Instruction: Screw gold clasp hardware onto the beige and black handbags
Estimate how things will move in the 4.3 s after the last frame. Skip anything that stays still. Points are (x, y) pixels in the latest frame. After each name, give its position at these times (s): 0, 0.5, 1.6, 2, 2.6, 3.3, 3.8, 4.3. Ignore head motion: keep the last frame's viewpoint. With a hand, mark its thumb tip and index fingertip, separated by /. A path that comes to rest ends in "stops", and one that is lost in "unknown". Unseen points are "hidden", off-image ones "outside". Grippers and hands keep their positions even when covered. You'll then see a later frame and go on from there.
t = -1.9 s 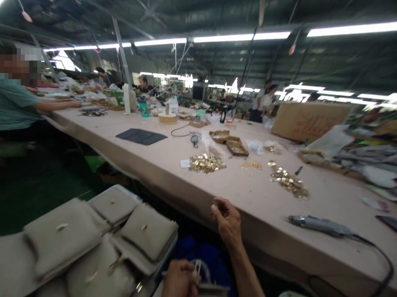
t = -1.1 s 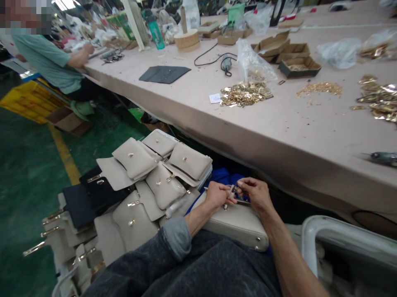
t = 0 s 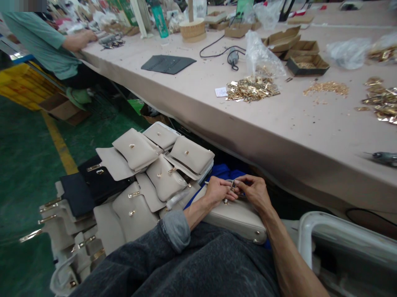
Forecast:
beige handbag: (233, 217) (232, 217) (232, 217) (232, 217) (233, 216) (237, 217) (241, 206) (243, 202)
gray corded electric screwdriver: (386, 158) (386, 158) (386, 158) (386, 158) (386, 158) (386, 158) outside hidden
left hand: (232, 190)/(238, 189) (233, 190)/(238, 189) (234, 188)/(235, 188) (232, 189)/(235, 188) (237, 187)/(237, 189) (238, 185)/(238, 191) (242, 185)/(237, 191) (242, 185)/(238, 191)
right hand: (234, 181)/(235, 182) (233, 182)/(234, 182) (234, 183)/(231, 182) (235, 185)/(230, 182) (235, 183)/(231, 184) (244, 178)/(241, 174) outside unknown

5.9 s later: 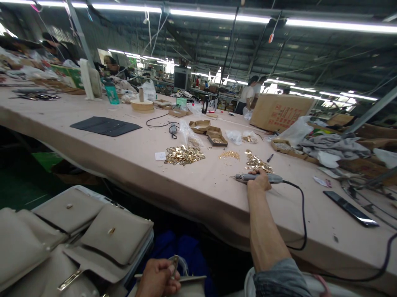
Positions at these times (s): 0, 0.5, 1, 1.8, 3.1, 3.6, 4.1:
beige handbag: (187, 287) (187, 289) (186, 290) outside outside outside (184, 296)
gold clasp plate: (176, 262) (174, 264) (174, 265) (174, 267) (171, 273) (172, 269) (174, 268)
gray corded electric screwdriver: (259, 178) (261, 179) (261, 179) (255, 203) (167, 260) (174, 249) (198, 247)
left hand: (182, 261)/(177, 276) (181, 263)/(177, 275) (180, 264)/(177, 275) (179, 267)/(178, 279) (172, 275)/(176, 283) (176, 275)/(176, 288) (177, 270)/(175, 287)
right hand: (259, 169)/(263, 174) (260, 169)/(264, 175) (260, 170)/(265, 176) (255, 189)/(259, 193) (171, 239)/(177, 239) (170, 238)/(176, 237) (188, 232)/(193, 229)

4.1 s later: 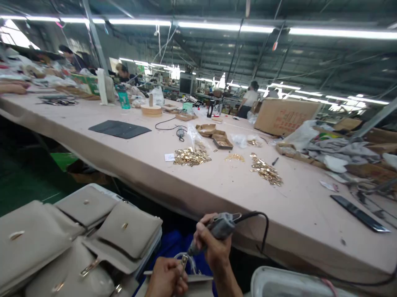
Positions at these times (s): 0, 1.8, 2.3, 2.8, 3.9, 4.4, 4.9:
beige handbag: (194, 287) hidden hidden (195, 274) outside outside outside
gray corded electric screwdriver: (212, 232) (260, 178) (261, 179) (263, 178) (262, 200) (223, 241) (210, 246)
right hand: (200, 224)/(204, 222) (261, 168)/(266, 176) (261, 169)/(267, 177) (261, 169)/(267, 177) (259, 189)/(265, 194) (213, 229)/(219, 231) (197, 232)/(203, 235)

